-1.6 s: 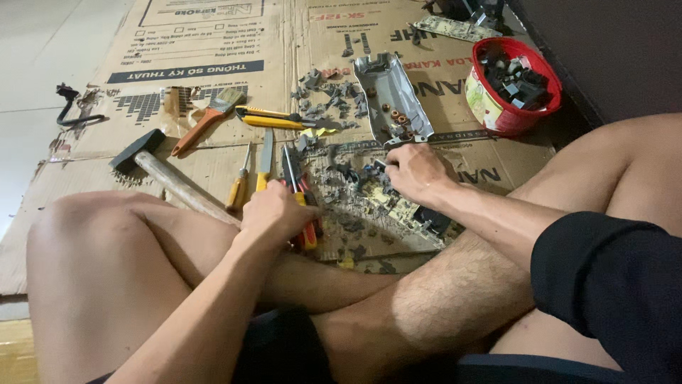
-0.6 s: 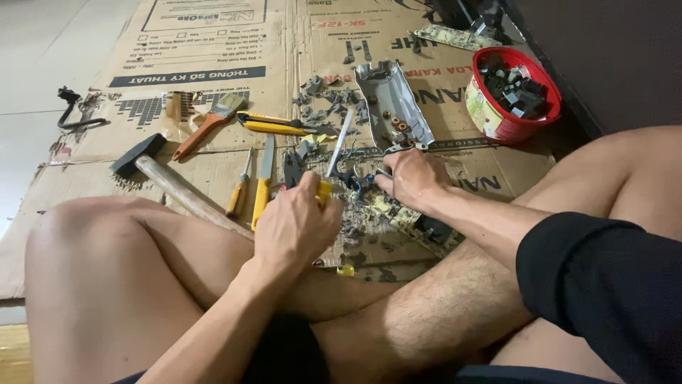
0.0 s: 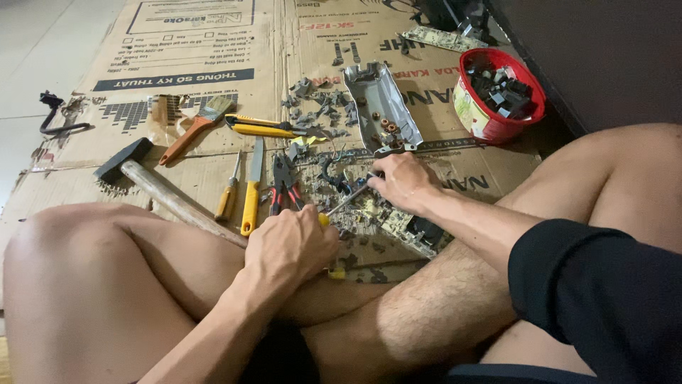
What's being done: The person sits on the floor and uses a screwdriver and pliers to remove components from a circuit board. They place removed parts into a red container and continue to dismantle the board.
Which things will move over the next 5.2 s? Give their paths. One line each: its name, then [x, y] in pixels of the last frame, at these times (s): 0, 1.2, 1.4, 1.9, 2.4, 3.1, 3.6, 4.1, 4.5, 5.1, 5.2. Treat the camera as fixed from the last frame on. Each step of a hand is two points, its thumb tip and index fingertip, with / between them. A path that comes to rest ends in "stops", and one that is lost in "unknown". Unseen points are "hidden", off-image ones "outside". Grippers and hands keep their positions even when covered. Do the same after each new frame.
left hand: [320, 227]/[309, 229] [332, 222]/[316, 229] [327, 223]/[312, 229] [328, 224]/[311, 230] [328, 221]/[312, 229] [326, 225]/[310, 228] [312, 232]/[307, 213] [318, 226]/[304, 208] [321, 221]/[307, 207] [326, 219]/[309, 209] [326, 217]/[310, 216]
right hand: [372, 187]/[371, 186] [376, 187]/[371, 183] [378, 187]/[374, 185] [379, 182]/[374, 180] [379, 183]/[374, 181] [381, 179]/[374, 177] [381, 185]/[377, 187] [376, 178]/[369, 167] [391, 183]/[378, 191] [385, 178]/[378, 179] [384, 176]/[378, 180]

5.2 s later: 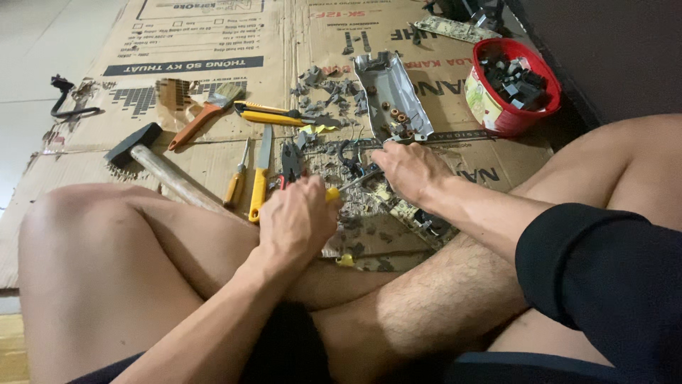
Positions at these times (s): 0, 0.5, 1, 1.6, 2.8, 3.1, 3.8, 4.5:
large yellow and red screwdriver: [334, 194] [338, 193] [333, 193] [338, 195] [338, 201] [336, 198] [321, 188] hidden
left hand: [334, 204]/[318, 203] [343, 199]/[323, 216] [329, 207]/[319, 206] [346, 198]/[326, 210] [329, 214]/[319, 195] [341, 205]/[321, 209] [330, 193]/[311, 204] [344, 190]/[335, 183]
right hand: [393, 167]/[386, 170] [384, 160]/[388, 174] [395, 172]/[385, 175] [399, 168]/[390, 171] [392, 171]/[393, 171] [399, 152]/[385, 152] [383, 165]/[384, 168] [398, 195]/[401, 196]

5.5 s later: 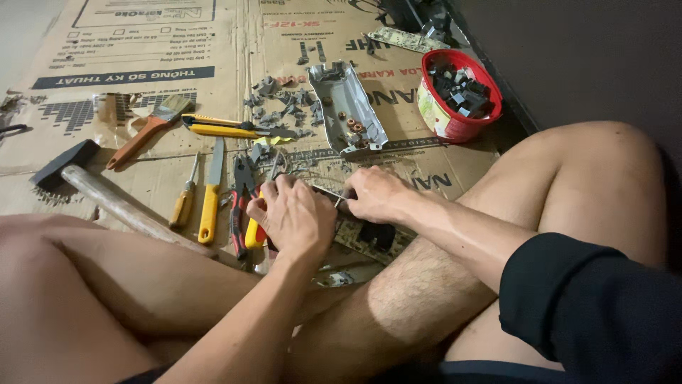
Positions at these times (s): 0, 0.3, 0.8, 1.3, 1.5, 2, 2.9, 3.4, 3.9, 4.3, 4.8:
large yellow and red screwdriver: [260, 202] [260, 202] [260, 202] [263, 199] [258, 203] [280, 217] [283, 218] [287, 216] [286, 211] [286, 221] [282, 220]
left hand: [315, 204]/[306, 201] [314, 203]/[307, 199] [306, 203]/[306, 197] [270, 200]/[229, 199] [263, 228]/[244, 217] [283, 224]/[274, 231] [281, 222]/[272, 224] [292, 218]/[268, 236] [283, 228]/[273, 235] [284, 234]/[277, 231] [274, 232]/[266, 213]
right hand: [349, 207]/[350, 212] [351, 206]/[353, 211] [348, 206]/[353, 210] [335, 207]/[341, 198] [338, 205]/[341, 189] [341, 201]/[339, 177] [342, 202]/[336, 177] [340, 208]/[334, 184] [338, 207]/[334, 183] stops

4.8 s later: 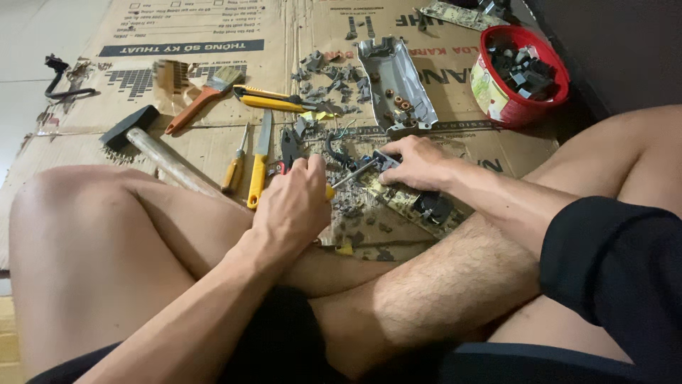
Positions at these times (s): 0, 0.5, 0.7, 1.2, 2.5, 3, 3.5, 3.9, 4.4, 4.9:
large yellow and red screwdriver: [328, 191] [327, 190] [327, 189] [325, 186] [329, 187] [329, 185] [326, 188] [292, 159] [296, 171] [296, 171]
left hand: [320, 202]/[313, 183] [335, 199]/[313, 185] [321, 202]/[315, 186] [319, 193]/[311, 183] [324, 197]/[313, 183] [327, 197]/[316, 193] [326, 190]/[313, 197] [304, 172]/[280, 157] [370, 171]/[364, 172] [367, 166]/[360, 165]
right hand: [386, 181]/[381, 157] [385, 181]/[381, 158] [384, 181]/[380, 158] [381, 193]/[376, 169] [380, 169]/[377, 162] [384, 173]/[380, 166] [391, 160]/[372, 161] [391, 177]/[390, 174] stops

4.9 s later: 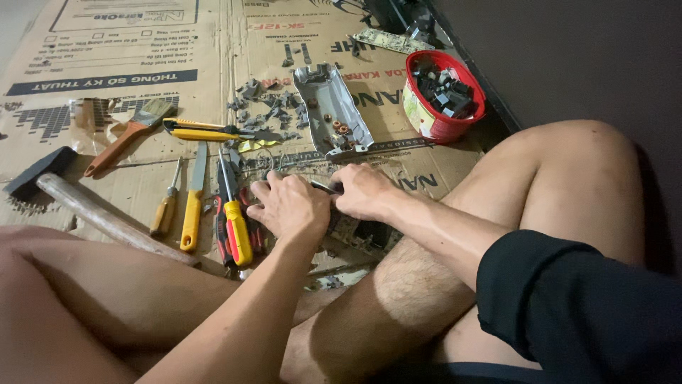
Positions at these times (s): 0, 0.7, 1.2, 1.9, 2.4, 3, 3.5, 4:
small dark electronic component: hidden hidden hidden hidden [328, 172] [314, 180] [429, 78] hidden
left hand: [306, 195]/[301, 194] [308, 198]/[303, 193] [300, 194]/[302, 192] [312, 200]/[303, 198] [313, 196]/[301, 203] [320, 173]/[314, 181] [276, 200]/[271, 218] [265, 235]/[236, 214]
right hand: [332, 198]/[335, 200] [336, 200]/[337, 200] [337, 199]/[337, 201] [335, 201]/[336, 203] [327, 184]/[322, 177] [320, 185]/[316, 185] [438, 72]/[430, 73] [319, 236]/[326, 190]

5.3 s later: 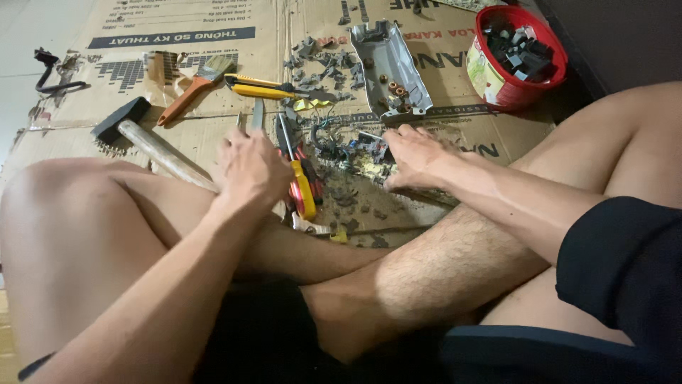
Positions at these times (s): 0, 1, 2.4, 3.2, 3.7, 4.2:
circuit board with black components: [392, 177] [391, 188] [396, 185] [397, 186] [397, 189] [400, 191]
left hand: [275, 161]/[267, 157] [342, 188]/[337, 198] [364, 197]/[366, 203] [343, 192]/[348, 196] [356, 183]/[362, 193] [370, 164]/[359, 179]
right hand: [387, 191]/[390, 148] [373, 180]/[383, 166] [379, 169]/[374, 161] [371, 172]/[379, 166] [374, 174]/[378, 171] [374, 168]/[378, 164]

